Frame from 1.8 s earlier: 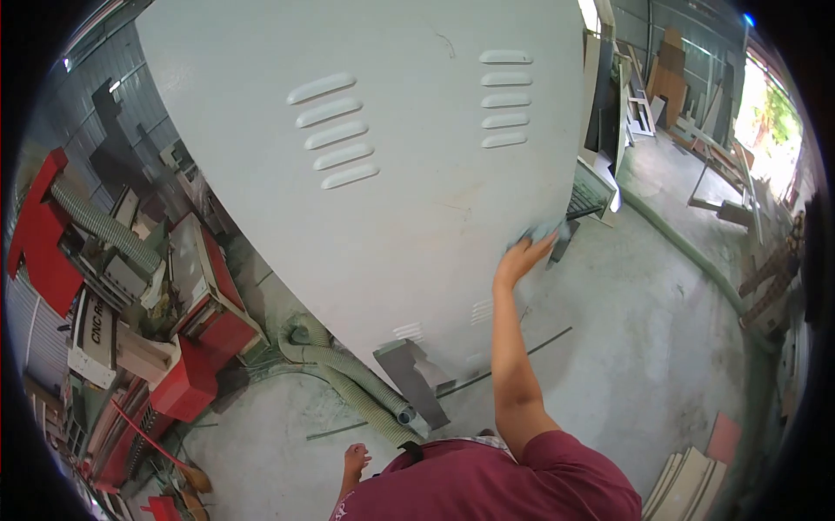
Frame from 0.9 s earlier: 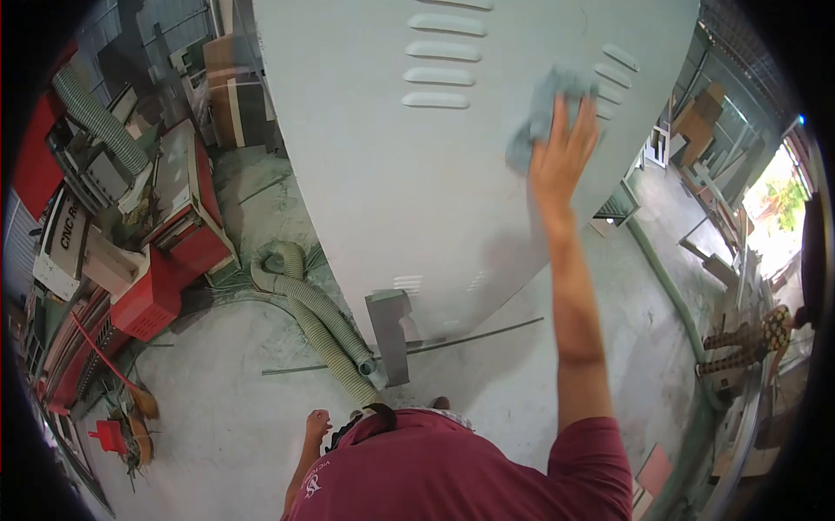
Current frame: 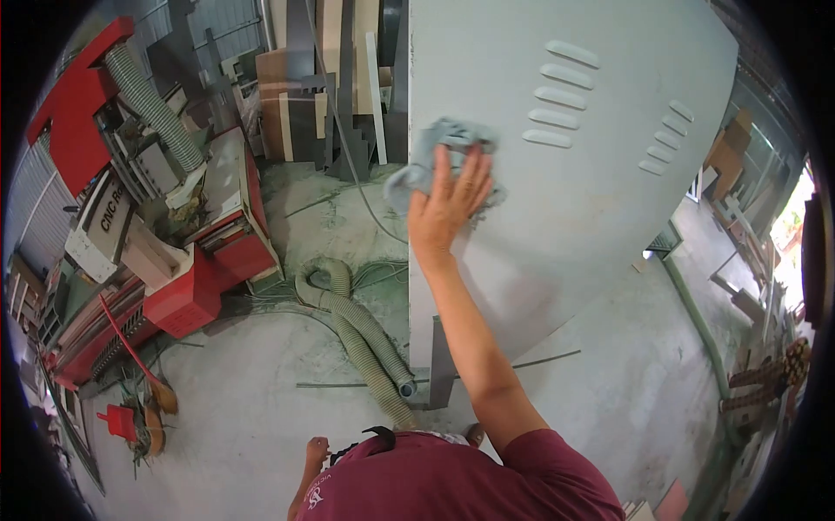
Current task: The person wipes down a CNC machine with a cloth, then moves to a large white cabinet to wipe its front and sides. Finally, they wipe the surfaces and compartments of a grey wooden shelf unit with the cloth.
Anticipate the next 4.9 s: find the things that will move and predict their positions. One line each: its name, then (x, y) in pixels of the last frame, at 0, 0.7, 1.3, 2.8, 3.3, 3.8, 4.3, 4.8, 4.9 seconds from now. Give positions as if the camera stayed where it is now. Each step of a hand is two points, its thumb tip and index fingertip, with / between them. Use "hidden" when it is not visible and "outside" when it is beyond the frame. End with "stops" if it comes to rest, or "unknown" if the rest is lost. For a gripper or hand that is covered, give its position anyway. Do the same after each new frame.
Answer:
light blue-grey cleaning cloth: (446, 164) (616, 263) (516, 269) (439, 240) (417, 220) (353, 68) outside (383, 8) outside
left hand: (328, 440)/(327, 440) (358, 436)/(358, 434) (356, 474)/(355, 477) (258, 348)/(260, 353) (282, 322)/(283, 328) (298, 286)/(298, 293) (294, 273)/(294, 278) (283, 262)/(284, 267) (283, 261)/(283, 265)
right hand: (424, 185)/(443, 149) (612, 258)/(629, 259) (502, 272)/(535, 264) (413, 250)/(447, 240) (396, 225)/(435, 223) (354, 79)/(351, 60) outside (391, 10)/(377, 0) outside

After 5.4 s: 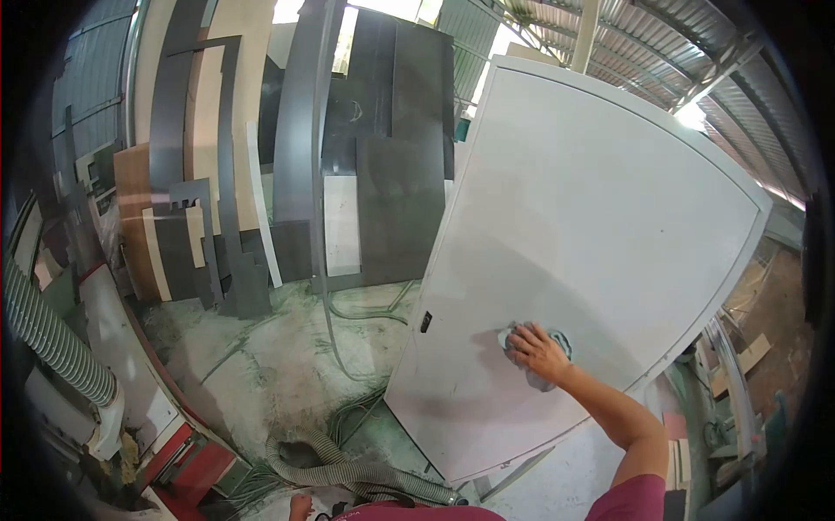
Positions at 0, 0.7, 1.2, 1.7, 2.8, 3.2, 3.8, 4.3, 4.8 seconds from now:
light blue-grey cleaning cloth: (538, 354) (534, 219) (515, 221) (514, 172) (534, 389) (659, 301) (563, 417) (534, 493) (544, 296)
left hand: (308, 495)/(310, 498) (301, 507)/(305, 512) (302, 507)/(304, 510) (310, 495)/(310, 498) (324, 492)/(320, 489) (341, 484)/(335, 489) (439, 479)/(436, 484) (531, 490)/(536, 492) (541, 313)/(534, 302)
right hand: (528, 351)/(517, 345) (527, 219)/(515, 199) (504, 220)/(495, 206) (516, 145)/(517, 126) (522, 401)/(517, 390) (654, 294)/(651, 277) (558, 431)/(559, 415) (532, 500)/(542, 482) outside

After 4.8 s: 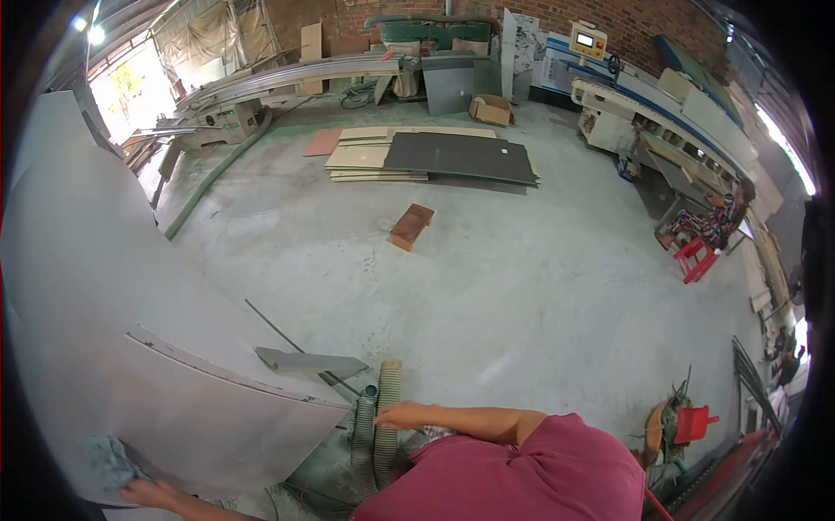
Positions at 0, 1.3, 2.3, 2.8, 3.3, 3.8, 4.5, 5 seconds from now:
light blue-grey cleaning cloth: (112, 465) (114, 414) (102, 390) (151, 396) (220, 397) (304, 390) (669, 415) (693, 454)
left hand: (127, 473)/(121, 471) (122, 423)/(107, 426) (109, 378)/(93, 393) (161, 311)/(147, 307) (202, 328)/(193, 305) (296, 406)/(289, 382) (667, 410)/(674, 402) (689, 448)/(696, 446)
right hand: (386, 427)/(377, 422) (468, 402)/(466, 400) (475, 406)/(474, 404) (491, 414)/(489, 411) (514, 450)/(512, 447) (509, 402)/(500, 399) (682, 409)/(673, 396) (702, 461)/(703, 458)

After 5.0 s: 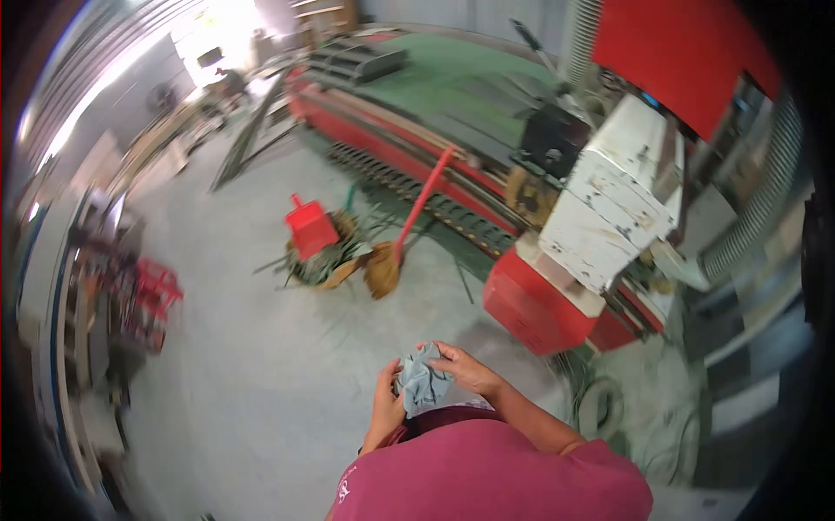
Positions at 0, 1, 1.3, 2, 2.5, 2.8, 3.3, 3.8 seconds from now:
light blue-grey cleaning cloth: (423, 379) (617, 186) (597, 178) (642, 213) (646, 274) (691, 270) (427, 267) (308, 316)
left hand: (413, 385)/(399, 362) (433, 283)/(449, 285) (436, 282)/(449, 288) (457, 275)/(466, 280) (464, 284)/(474, 290) (456, 288)/(466, 295) (422, 266)/(435, 262) (311, 319)/(322, 314)
right hand: (430, 362)/(417, 349) (594, 216)/(612, 188) (572, 196)/(565, 177) (635, 241)/(644, 224) (631, 281)/(650, 283) (673, 294)/(689, 300) (443, 287)/(437, 254) (314, 322)/(296, 301)

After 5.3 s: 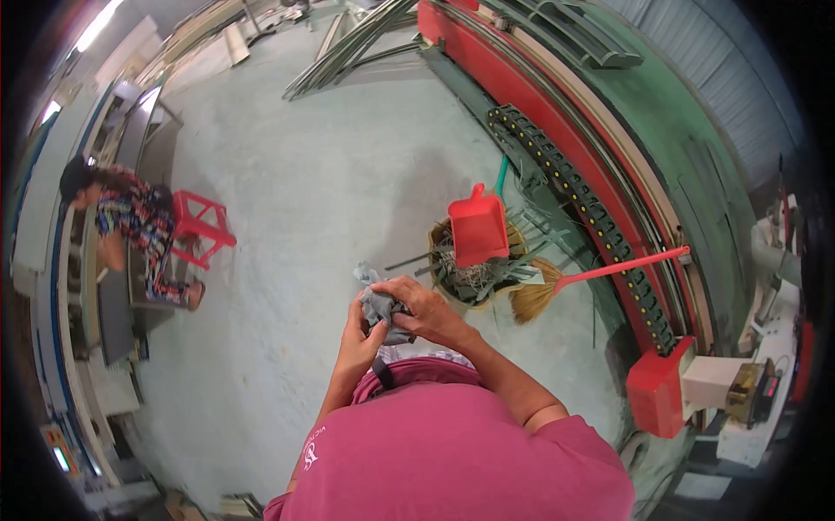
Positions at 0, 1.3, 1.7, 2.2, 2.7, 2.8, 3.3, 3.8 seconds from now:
light blue-grey cleaning cloth: (384, 310) (397, 19) outside outside outside outside (602, 25) (610, 33)
left hand: (380, 320)/(368, 286) (392, 21)/(393, 27) outside outside outside outside outside (557, 0)/outside
right hand: (395, 316)/(375, 286) (392, 17)/(407, 12) outside outside/(507, 0) outside outside (599, 29)/(605, 27) (603, 32)/(609, 32)

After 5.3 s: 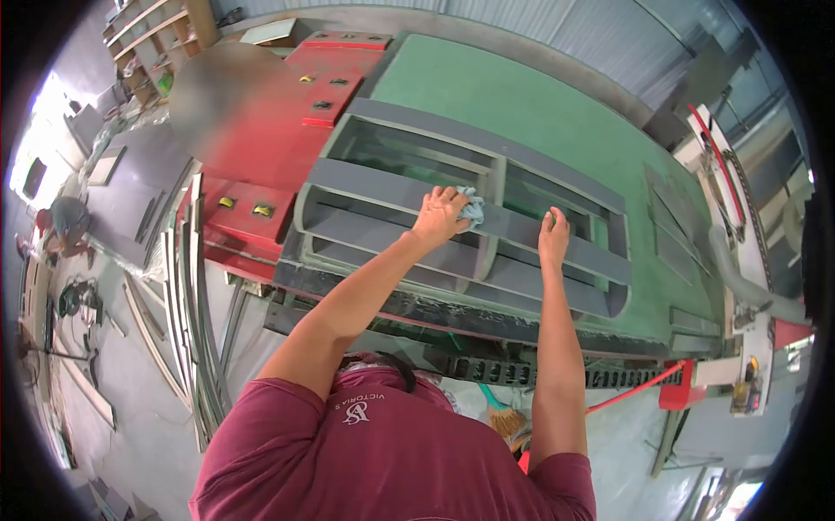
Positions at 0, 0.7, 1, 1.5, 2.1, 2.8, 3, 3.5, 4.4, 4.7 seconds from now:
light blue-grey cleaning cloth: (467, 207) (335, 150) (324, 144) (420, 111) (375, 107) (530, 148) (532, 148) (514, 148) (633, 257) (594, 240)
left hand: (464, 221)/(465, 201) (332, 158)/(327, 141) (324, 151)/(323, 133) (413, 115)/(418, 103) (400, 109)/(401, 96) (538, 139)/(532, 139) (536, 139)/(533, 141) (527, 194)/(521, 173) (524, 215)/(519, 191) (523, 213)/(516, 189)
right hand: (548, 213)/(553, 207) (523, 206)/(527, 213) (524, 205)/(526, 211) (524, 203)/(526, 209) (526, 204)/(527, 211) (532, 203)/(550, 194) (545, 161)/(564, 153) (524, 149)/(522, 140) (642, 264)/(646, 252) (593, 249)/(604, 240)

